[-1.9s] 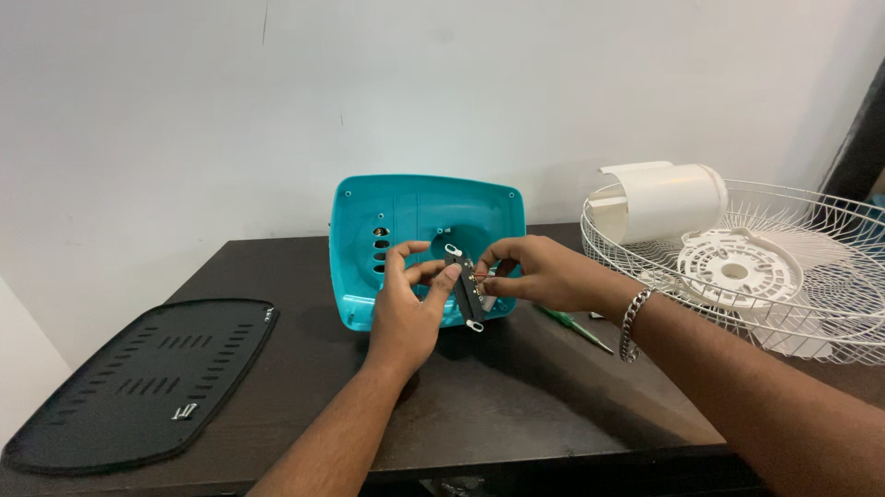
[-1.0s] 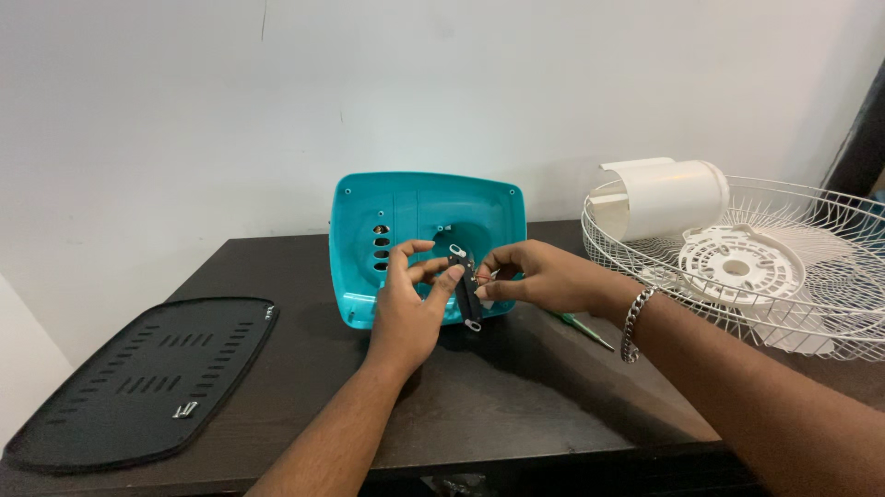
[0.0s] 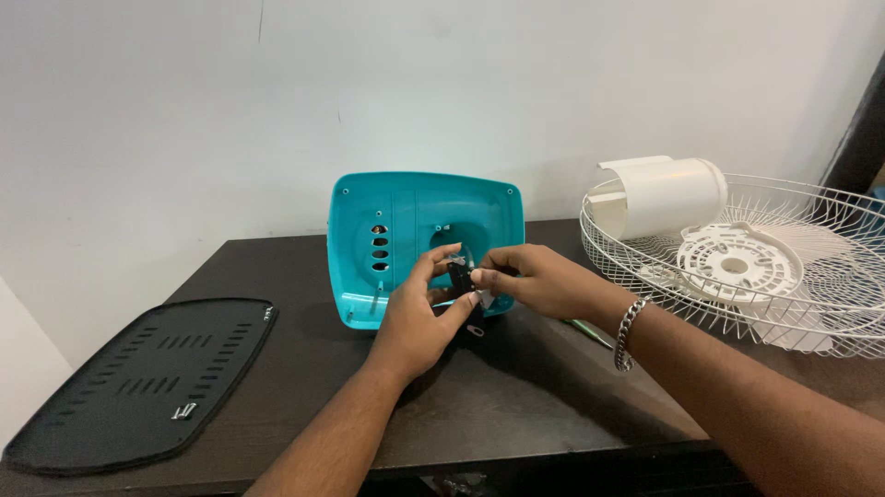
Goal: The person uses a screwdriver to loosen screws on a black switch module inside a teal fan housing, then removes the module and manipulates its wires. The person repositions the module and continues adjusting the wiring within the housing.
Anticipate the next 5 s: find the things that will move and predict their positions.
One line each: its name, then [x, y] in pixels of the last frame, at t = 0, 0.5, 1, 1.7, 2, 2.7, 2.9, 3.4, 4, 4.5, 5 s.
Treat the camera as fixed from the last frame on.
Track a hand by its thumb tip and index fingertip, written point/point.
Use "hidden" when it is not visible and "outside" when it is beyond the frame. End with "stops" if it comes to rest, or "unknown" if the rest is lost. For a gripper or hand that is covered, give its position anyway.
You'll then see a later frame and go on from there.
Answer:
black switch module: [462, 283] [463, 284] [463, 285] [459, 283] [462, 281] [445, 272] [451, 273] [442, 263] [429, 271] [426, 265] [421, 265]
left hand: [473, 299]/[455, 245] [470, 287]/[445, 243] [471, 291]/[451, 246] [469, 293]/[456, 254] [470, 296]/[449, 250] [455, 270]/[421, 240] [464, 271]/[429, 242] [454, 262]/[419, 236] [439, 269]/[405, 231] [438, 264]/[404, 227] [434, 265]/[395, 229]
right hand: [478, 277]/[493, 294] [486, 288]/[483, 280] [481, 285]/[483, 279] [480, 284]/[480, 290] [482, 285]/[480, 292] [495, 294]/[515, 275] [491, 311]/[512, 278] [500, 260]/[497, 253] [510, 258]/[525, 242] [522, 261]/[528, 262] [471, 315]/[487, 294]

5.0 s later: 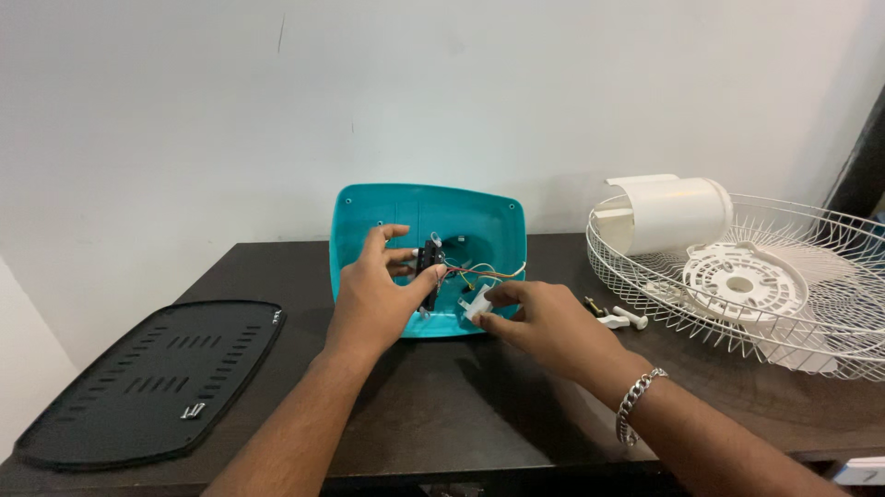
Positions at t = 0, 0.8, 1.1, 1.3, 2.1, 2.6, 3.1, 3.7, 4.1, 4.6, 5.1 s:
black switch module: [429, 271] [429, 279] [448, 286] [462, 292] [408, 271] [374, 268] [375, 270] [384, 274] [390, 270] [375, 262] [394, 293]
teal fan housing: [427, 260] [427, 260] [427, 260] [427, 260] [423, 261] [426, 265] [426, 266] [428, 262] [427, 262] [427, 271] [437, 284]
bundle of coloured wires: [485, 273] [483, 272] [497, 275] [504, 280] [464, 279] [464, 279] [464, 279] [473, 275] [470, 270] [464, 286] [486, 289]
left hand: [442, 271]/[404, 234] [432, 280]/[406, 242] [445, 281]/[423, 249] [468, 312]/[436, 260] [419, 287]/[388, 258] [385, 274]/[362, 262] [386, 272]/[364, 268] [394, 273]/[371, 270] [404, 281]/[374, 266] [392, 267]/[361, 255] [408, 312]/[376, 282]
right hand: [477, 322]/[493, 301] [509, 279]/[519, 271] [529, 282]/[533, 276] [536, 283]/[537, 274] [502, 297]/[524, 245] [507, 281]/[514, 256] [512, 312]/[531, 282] [520, 273]/[539, 268] [521, 271]/[517, 258] [519, 306]/[513, 299] [537, 291]/[545, 294]

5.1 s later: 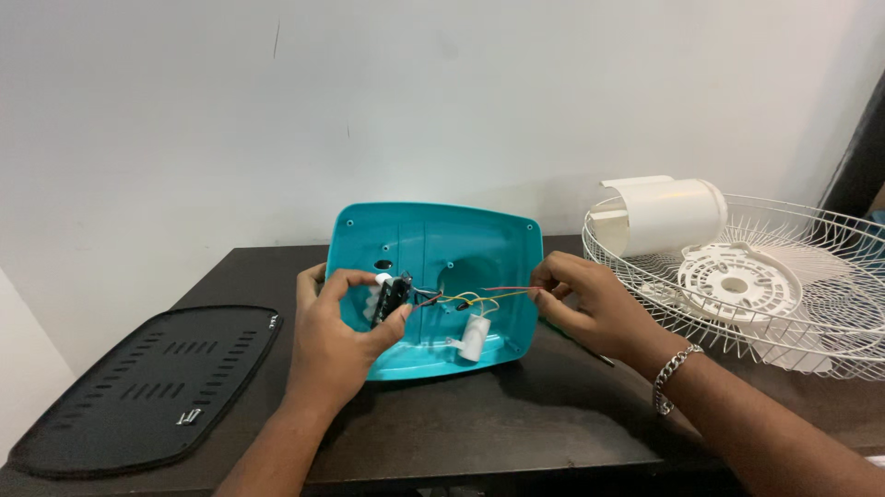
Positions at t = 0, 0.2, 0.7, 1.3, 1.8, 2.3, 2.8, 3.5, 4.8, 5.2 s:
black switch module: [390, 298] [386, 287] [404, 292] [418, 290] [430, 289] [438, 295] stops
bundle of coloured wires: [478, 294] [469, 287] stops
left hand: [404, 317]/[373, 287] [406, 294]/[372, 275] [420, 304]/[385, 278] [420, 279]/[416, 285] [435, 294]/[419, 281] [448, 304]/[426, 280] stops
right hand: [532, 294]/[541, 297] [517, 286]/[508, 280] [500, 304]/[487, 291] [489, 302]/[478, 291] [472, 305]/[469, 296] stops

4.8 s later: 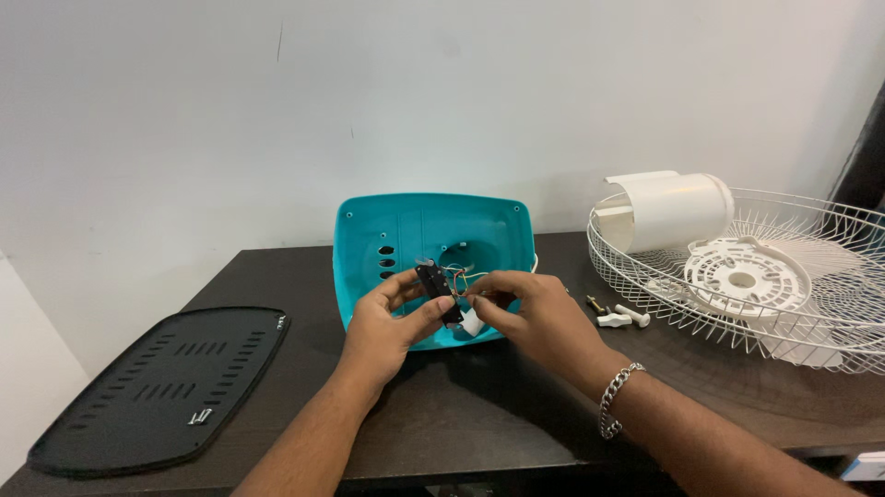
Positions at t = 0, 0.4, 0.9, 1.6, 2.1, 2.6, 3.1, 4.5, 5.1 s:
black switch module: [438, 293] [438, 292] [445, 291] [449, 291] [447, 291] [420, 288] [399, 275] [388, 266] [411, 272]
bundle of coloured wires: [463, 282] [463, 281] [467, 279] [470, 279] [469, 277] [463, 284] [444, 279] [440, 274] [500, 278]
left hand: [446, 301]/[431, 275] [447, 300]/[427, 273] [455, 309]/[433, 272] [460, 313]/[431, 278] [459, 308]/[427, 276] [426, 294]/[405, 266] [400, 286]/[390, 264] [389, 275]/[318, 225] [409, 279]/[381, 251]
right hand: [474, 304]/[472, 298] [474, 303]/[474, 295] [471, 302]/[472, 298] [472, 308]/[475, 304] [466, 303]/[469, 297] [476, 290]/[507, 257] [462, 295]/[467, 280] [456, 296]/[470, 277] [413, 302]/[439, 260]

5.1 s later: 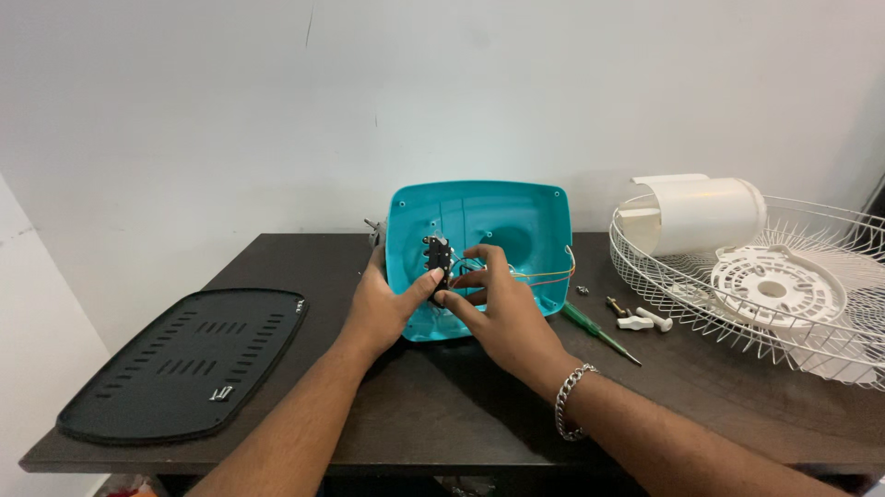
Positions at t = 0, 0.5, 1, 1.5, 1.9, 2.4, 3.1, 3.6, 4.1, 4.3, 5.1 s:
bundle of coloured wires: [528, 275] [528, 275] [528, 275] [481, 270] [518, 269] stops
left hand: [437, 273]/[409, 244] [406, 248]/[415, 250] [425, 258]/[419, 249] [438, 259]/[423, 248] [438, 257]/[425, 249] [437, 259]/[423, 250] [426, 297]/[412, 276] [254, 383]/[242, 371] [259, 388]/[246, 382] [255, 386]/[245, 379] [251, 327]/[250, 335]
right hand: [440, 296]/[468, 256] [443, 281]/[452, 240] [429, 279]/[440, 230] [493, 284]/[502, 286] [623, 267]/[624, 267] [547, 305]/[541, 292] [447, 299]/[441, 254] [460, 298]/[447, 258] [459, 301]/[448, 261] stops

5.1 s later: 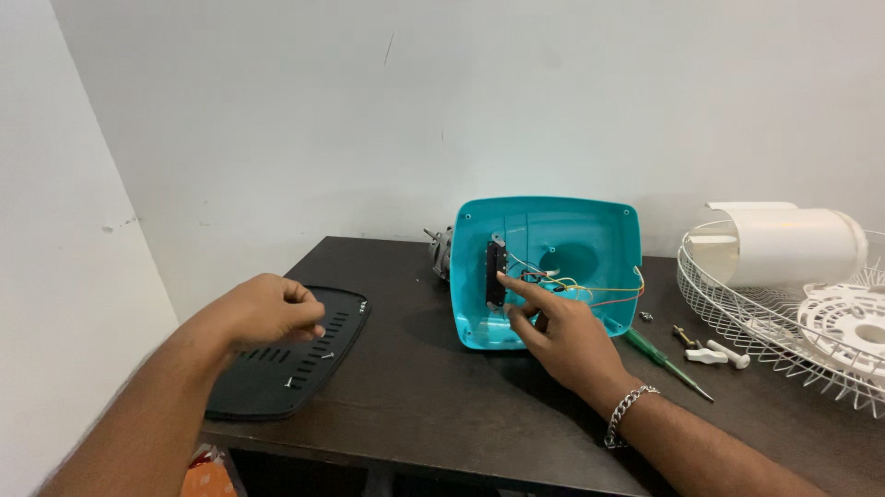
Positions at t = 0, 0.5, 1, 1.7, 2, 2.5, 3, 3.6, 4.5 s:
small silver screw: hidden hidden [523, 281] [516, 288] [515, 288] [502, 256] [502, 234] [504, 234] [498, 229]
left hand: [312, 320]/[311, 327] [415, 318]/[417, 300] [526, 294]/[520, 259] [480, 258]/[432, 243] [505, 271]/[483, 257] [505, 271]/[482, 254] [508, 275]/[481, 252] stops
right hand: [512, 317]/[501, 271] [509, 315]/[499, 276] [530, 285]/[515, 282] [519, 296]/[516, 297] [522, 297]/[513, 290] [509, 264]/[504, 257] [508, 242]/[504, 237] [510, 240]/[505, 237] [501, 234]/[502, 232]

